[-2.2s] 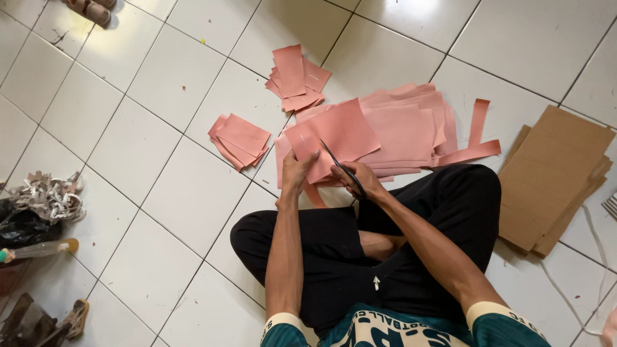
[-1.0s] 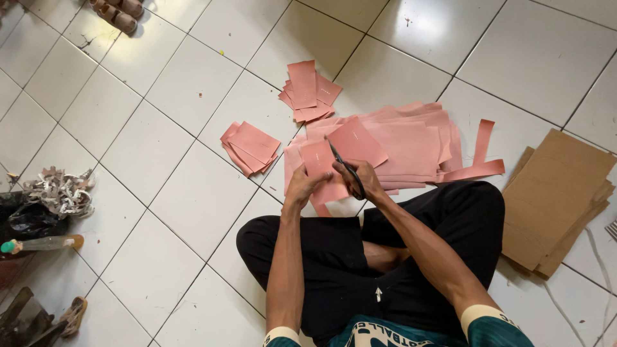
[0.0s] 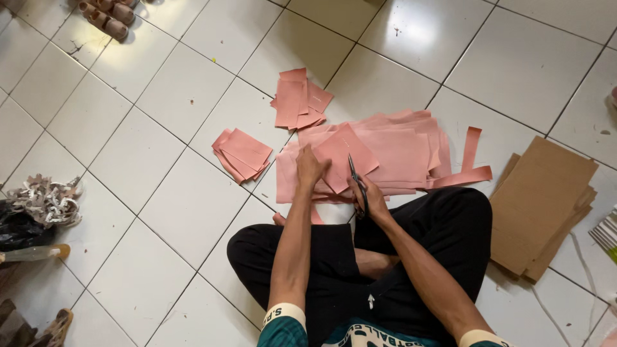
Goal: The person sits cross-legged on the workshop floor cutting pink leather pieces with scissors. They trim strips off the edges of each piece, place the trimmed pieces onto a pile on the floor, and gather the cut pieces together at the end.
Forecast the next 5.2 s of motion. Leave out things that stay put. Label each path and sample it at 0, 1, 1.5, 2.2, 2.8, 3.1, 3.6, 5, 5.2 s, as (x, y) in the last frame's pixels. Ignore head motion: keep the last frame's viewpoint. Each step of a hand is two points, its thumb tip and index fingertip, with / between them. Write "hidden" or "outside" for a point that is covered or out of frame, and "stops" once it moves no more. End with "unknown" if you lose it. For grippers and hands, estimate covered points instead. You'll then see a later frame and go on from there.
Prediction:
black-handled scissors: (358, 182) (345, 200) (348, 202) (349, 204) (348, 206) (346, 204) (349, 206) (394, 186) (399, 184)
pink leather sheet: (346, 157) (311, 142) (318, 147) (324, 159) (318, 170) (317, 176) (323, 182) (366, 199) (342, 158)
left hand: (333, 156)/(305, 135) (305, 164)/(302, 158) (310, 172)/(308, 163) (313, 171)/(312, 164) (317, 176)/(315, 169) (317, 175)/(317, 171) (324, 183)/(322, 176) (361, 194)/(354, 177) (333, 171)/(327, 164)
right hand: (348, 179)/(350, 186) (339, 206)/(337, 199) (340, 207)/(341, 207) (340, 211)/(343, 214) (336, 210)/(342, 220) (338, 207)/(337, 210) (339, 211)/(339, 212) (386, 179)/(385, 185) (392, 179)/(389, 181)

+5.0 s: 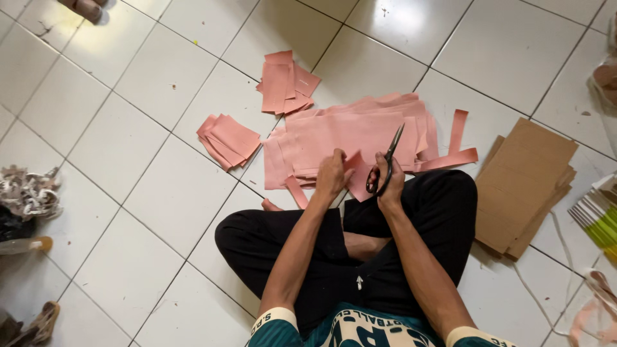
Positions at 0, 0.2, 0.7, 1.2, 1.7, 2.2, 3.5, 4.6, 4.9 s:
black-handled scissors: (387, 162) (391, 160) (380, 160) (378, 163) (378, 161) (373, 165) (352, 167) (363, 138) (425, 126)
pink leather sheet: (358, 176) (333, 134) (305, 148) (310, 149) (278, 76) stops
pink leather sheet: hidden hidden hidden hidden (360, 141) (360, 141) (362, 140) (345, 142) (365, 140)
left hand: (353, 171)/(346, 154) (324, 147)/(318, 140) (300, 158)/(302, 151) (307, 159)/(299, 145) (303, 127)/(282, 111) (321, 144)/(316, 116) (315, 125)/(317, 119) (307, 153)/(302, 135) (313, 175)/(306, 137)
right hand: (378, 154)/(377, 160) (384, 154)/(382, 157) (371, 155)/(369, 159) (368, 156)/(367, 164) (368, 158)/(366, 162) (361, 162)/(361, 167) (341, 172)/(347, 173) (348, 136)/(359, 132) (406, 119)/(412, 122)

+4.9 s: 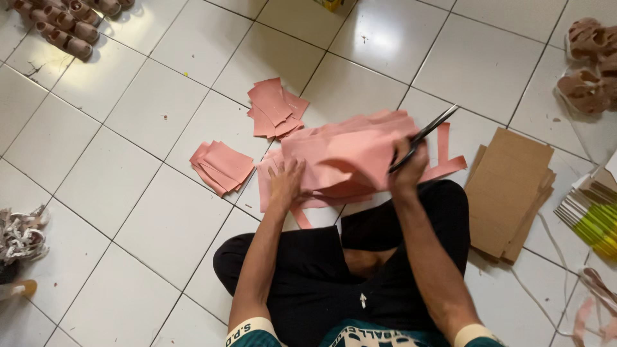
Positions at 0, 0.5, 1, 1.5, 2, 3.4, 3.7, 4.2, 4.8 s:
black-handled scissors: (418, 140) (555, 102) (585, 193) (440, 270) (427, 301) (399, 280) (395, 281) (391, 275) (384, 262)
pink leather sheet: (362, 157) (461, 74) (495, 151) (403, 209) (395, 213) (395, 214) stops
left hand: (312, 195)/(303, 158) (312, 186)/(301, 164) (449, 187)/(459, 166) (380, 233)/(376, 220) (372, 242)/(368, 234) (370, 241)/(366, 228) (370, 244)/(366, 232) (367, 246)/(363, 235) (361, 242)/(358, 231)
right hand: (399, 135)/(406, 137) (535, 90)/(547, 81) (550, 187)/(574, 177) (426, 278)/(432, 266) (419, 305)/(415, 301) (390, 283)/(384, 276) (388, 286)/(383, 284) (382, 280)/(381, 285) (377, 265)/(374, 271)

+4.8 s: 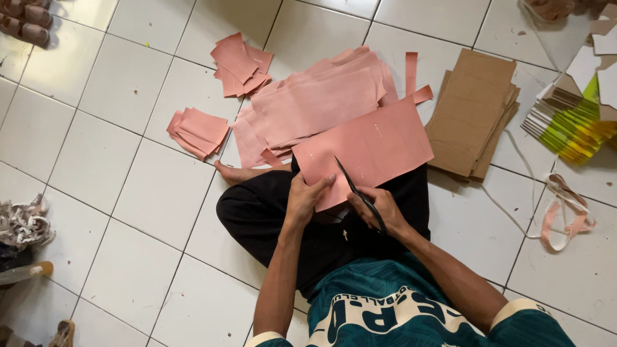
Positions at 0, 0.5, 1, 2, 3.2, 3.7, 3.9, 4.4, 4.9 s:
black-handled scissors: (358, 193) (353, 188) (342, 179) (356, 183) (375, 213) (368, 204) (367, 205) (360, 195) (354, 181)
pink leather sheet: (363, 151) (363, 153) (376, 147) (369, 142) (363, 151) (361, 155) (360, 155) (359, 160) (364, 159)
small pink leather piece: hidden hidden (319, 185) (194, 124) stops
left hand: (332, 176)/(330, 168) (325, 167)/(323, 161) (317, 174)/(315, 166) (278, 142)/(277, 143) (345, 176)/(339, 164) (345, 176)/(340, 169) (337, 167)/(334, 160) (337, 171)/(336, 168) (335, 176)/(335, 170)
right hand: (349, 195)/(350, 204) (341, 192)/(347, 199) (336, 183)/(339, 190) (351, 185)/(345, 188) (365, 214)/(363, 216) (357, 206)/(358, 211) (357, 206)/(357, 213) (351, 197)/(351, 201) (344, 182)/(343, 187)

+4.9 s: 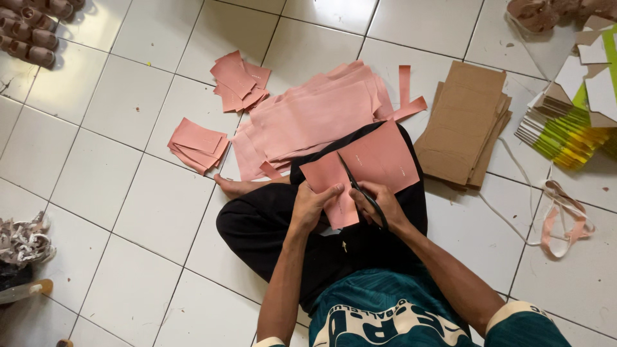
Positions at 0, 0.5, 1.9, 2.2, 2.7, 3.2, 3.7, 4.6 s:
black-handled scissors: (359, 190) (359, 174) (384, 205) (377, 197) (378, 198) (383, 201) (386, 202) (381, 192)
pink leather sheet: (368, 168) (374, 158) (339, 131) (342, 135) (345, 138) (358, 151) (366, 166) (366, 178)
small pink leather piece: (329, 191) (307, 175) (244, 76) stops
left hand: (340, 185)/(339, 179) (308, 167)/(306, 159) (328, 152)/(322, 137) (329, 156)/(323, 139) (333, 158)/(329, 144) (344, 161)/(340, 151) (356, 171)/(353, 160) (358, 174)/(357, 168)
right hand: (349, 191)/(348, 197) (355, 175)/(352, 184) (375, 207)/(369, 203) (367, 201)/(363, 195) (367, 204)/(367, 204) (375, 204)/(371, 203) (376, 205)/(378, 211) (370, 193)/(369, 192)

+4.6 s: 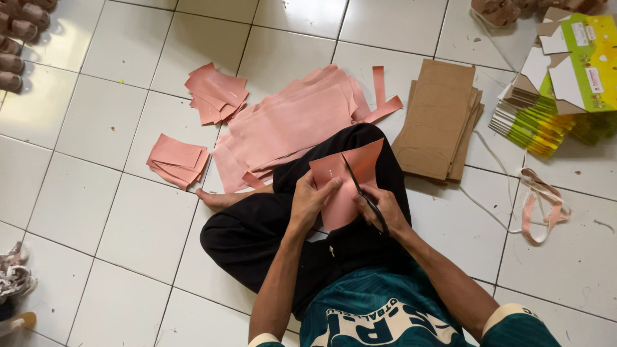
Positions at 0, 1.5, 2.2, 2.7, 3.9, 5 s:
black-handled scissors: (363, 195) (406, 179) (384, 178) (382, 177) (280, 110) (433, 90)
pink leather sheet: (347, 182) (358, 165) (208, 69) (213, 87) stops
pink leather sheet: hidden (290, 121) (290, 121) (290, 121) (293, 120) (398, 154)
left hand: (339, 179)/(338, 173) (341, 177)/(336, 171) (198, 73)/(192, 70) (262, 131)/(247, 118) (266, 135)/(265, 127) (337, 162)/(329, 146)
right hand: (352, 197)/(353, 195) (399, 176)/(391, 174) (375, 176)/(368, 178) (373, 174)/(367, 178) (270, 107)/(276, 102) (418, 103)/(423, 83)

